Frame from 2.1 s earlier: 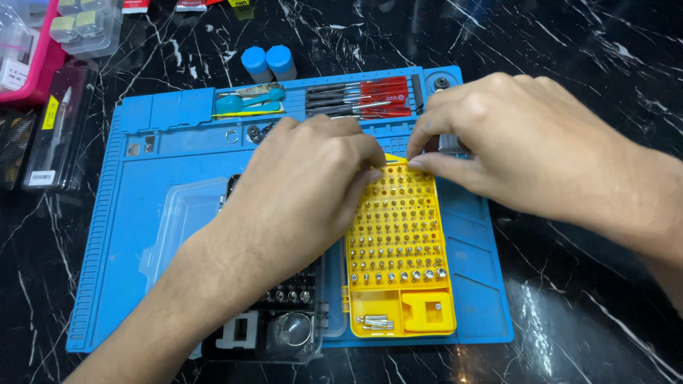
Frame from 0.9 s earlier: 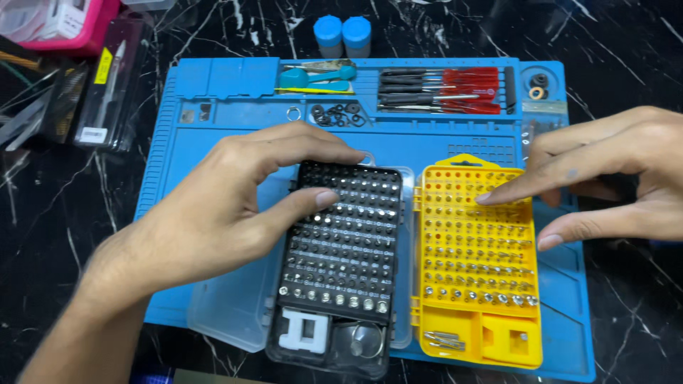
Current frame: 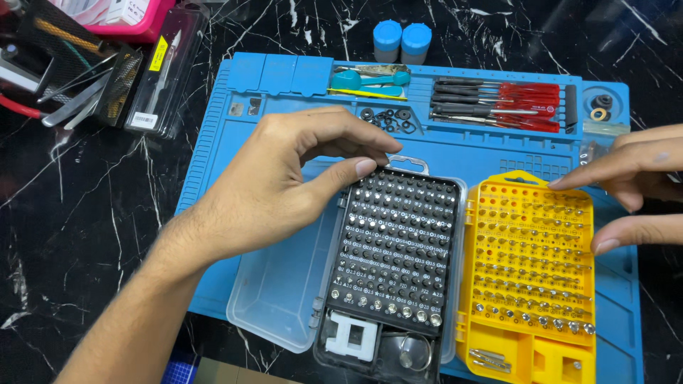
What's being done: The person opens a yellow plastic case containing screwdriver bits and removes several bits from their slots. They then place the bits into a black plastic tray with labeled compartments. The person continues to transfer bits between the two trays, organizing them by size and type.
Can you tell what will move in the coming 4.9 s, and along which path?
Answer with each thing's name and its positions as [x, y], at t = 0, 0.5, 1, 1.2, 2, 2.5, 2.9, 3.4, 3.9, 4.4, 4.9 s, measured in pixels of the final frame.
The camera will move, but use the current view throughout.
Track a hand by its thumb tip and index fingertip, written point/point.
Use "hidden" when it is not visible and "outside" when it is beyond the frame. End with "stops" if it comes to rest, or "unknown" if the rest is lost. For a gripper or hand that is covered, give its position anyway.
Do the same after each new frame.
black bit case with clear lid: [391, 272] [391, 272] [391, 272] [391, 272] [391, 272] [391, 272] [391, 272] [391, 272] [391, 272] [391, 272] [406, 263]
left hand: [371, 162]/[399, 148] [369, 158]/[401, 148] [371, 168]/[395, 153] [372, 168]/[396, 155] [373, 169]/[396, 156] [374, 169]/[396, 153] [376, 168]/[396, 156] [376, 168]/[399, 152] [376, 167]/[396, 152] [423, 294]/[444, 159] outside/[468, 159]
right hand: [595, 252]/[546, 176] [594, 249]/[551, 178] [598, 242]/[555, 196] [596, 219]/[555, 192] [584, 208]/[563, 193] [562, 233]/[542, 211] [543, 223]/[547, 207] [545, 218]/[553, 204] [563, 216]/[559, 218] [537, 283]/[530, 268] [493, 356]/[494, 357]

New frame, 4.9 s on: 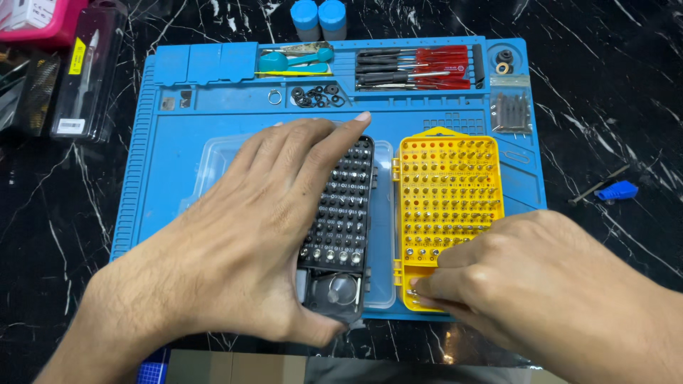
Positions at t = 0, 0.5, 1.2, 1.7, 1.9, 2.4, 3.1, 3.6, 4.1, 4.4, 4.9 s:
black bit case with clear lid: [333, 226] [329, 226] [298, 181] stops
small metal screwdriver bit: hidden hidden hidden [448, 204] [448, 214] [454, 234] [428, 195] [466, 167] [484, 183] [496, 170] [504, 161]
left hand: [352, 341]/[367, 120] [355, 339]/[367, 120] [366, 346]/[367, 144] [442, 250]/[447, 200] [448, 246]/[456, 208] [439, 240]/[457, 211] [420, 211]/[428, 190] [457, 168]/[464, 133] [411, 186]/[427, 153] [410, 190]/[423, 157] [407, 194]/[418, 154]
right hand: [436, 303]/[440, 305] [456, 344]/[459, 302] [429, 300]/[430, 301] [454, 209]/[424, 211] [453, 215]/[405, 204] [462, 234]/[444, 205] [485, 196]/[480, 186] [479, 171]/[479, 159] [500, 171]/[495, 164] [511, 163]/[506, 153] [518, 156]/[514, 145]

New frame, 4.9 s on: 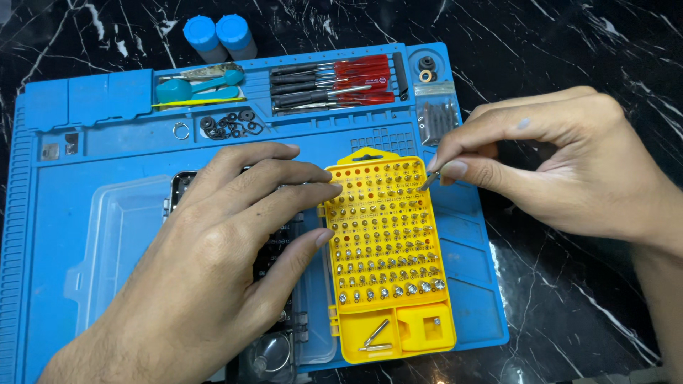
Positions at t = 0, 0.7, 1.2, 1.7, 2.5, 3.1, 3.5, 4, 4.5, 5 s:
small metal screwdriver bit: [429, 181] [427, 185] [387, 261] [403, 293] [401, 284] [452, 240] [435, 239] [434, 245] stops
left hand: [325, 236]/[334, 186] [328, 238]/[338, 190] [386, 281]/[368, 236] [379, 283]/[398, 283] [358, 278]/[396, 271] [354, 257]/[360, 234] [341, 250]/[351, 222] [343, 244]/[351, 221] [343, 247]/[353, 223] [333, 240]/[341, 217]
right hand: [442, 175]/[437, 163] [442, 178]/[435, 162] [411, 266]/[404, 242] [427, 298]/[409, 292] [429, 286]/[412, 269] [468, 240]/[459, 227] [456, 243]/[439, 228] [458, 250]/[439, 236] [454, 250]/[438, 233] [453, 252]/[437, 233]

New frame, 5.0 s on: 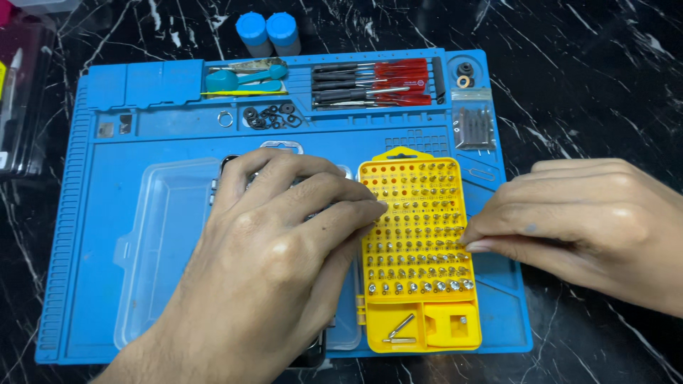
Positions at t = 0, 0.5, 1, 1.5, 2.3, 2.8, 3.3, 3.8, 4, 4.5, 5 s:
small metal screwdriver bit: [461, 245] [432, 218] [381, 233] [382, 226] hidden hidden hidden hidden hidden hidden hidden
small metal screwdriver bit: hidden hidden hidden hidden [449, 166] [430, 202] [413, 251] [412, 233] [397, 225] [389, 154] [407, 156]
left hand: [368, 230]/[377, 209] [355, 217]/[366, 199] [349, 218]/[361, 203] [342, 222]/[363, 207] [361, 265]/[368, 234] [387, 250]/[391, 199] [402, 245]/[406, 200] [397, 241]/[400, 194] [396, 233]/[392, 182] [387, 250]/[373, 165] [391, 250]/[371, 161]
right hand: [482, 254]/[466, 234] [455, 217]/[445, 206] [401, 236]/[392, 220] [408, 236]/[412, 234] [446, 168]/[457, 153] [443, 190]/[444, 181] [428, 273]/[442, 202] [427, 231]/[432, 217] [414, 222]/[413, 212] [407, 159]/[406, 151] [419, 161]/[410, 153]

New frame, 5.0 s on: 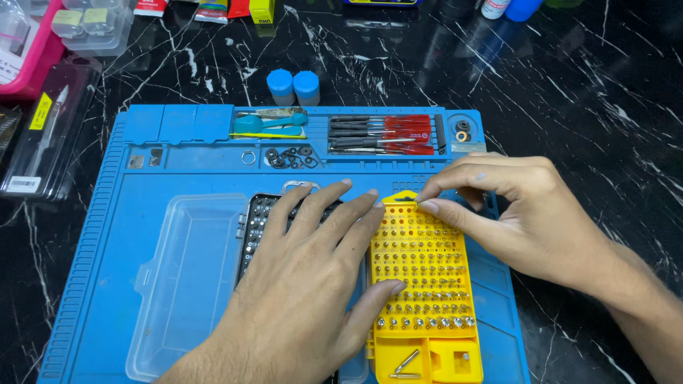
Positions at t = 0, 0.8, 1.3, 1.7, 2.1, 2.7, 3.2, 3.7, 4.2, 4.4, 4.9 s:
silver screwdriver bit: [407, 361] [407, 361] [407, 361] [407, 361] [407, 361] [407, 361] [401, 363] [402, 359] [399, 344] [399, 346] hidden
right hand: [427, 209]/[418, 201] [430, 208]/[427, 203] [437, 208]/[426, 200] [427, 210]/[426, 205] [422, 213]/[424, 207] [411, 363]/[406, 353] [422, 380]/[446, 371] [432, 361]/[455, 377] [408, 354]/[433, 346] [418, 351]/[439, 353] [397, 357]/[420, 353]

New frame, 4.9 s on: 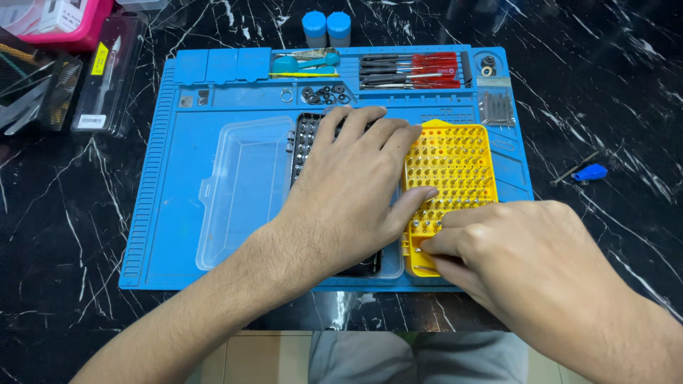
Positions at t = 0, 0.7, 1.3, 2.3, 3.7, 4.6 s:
silver screwdriver bit: hidden hidden hidden [493, 187] [487, 107] [487, 112]
silver screwdriver bit: hidden hidden [410, 278] hidden [449, 123] hidden
left hand: [433, 193]/[419, 130] [433, 190]/[422, 127] [436, 191]/[418, 131] [452, 143]/[460, 128] [440, 125]/[441, 121] [416, 118]/[441, 114]
right hand: [426, 264]/[446, 264] [432, 277]/[434, 262] [450, 290]/[436, 290] [485, 178]/[489, 160] [484, 109]/[481, 103] [485, 110]/[482, 102]

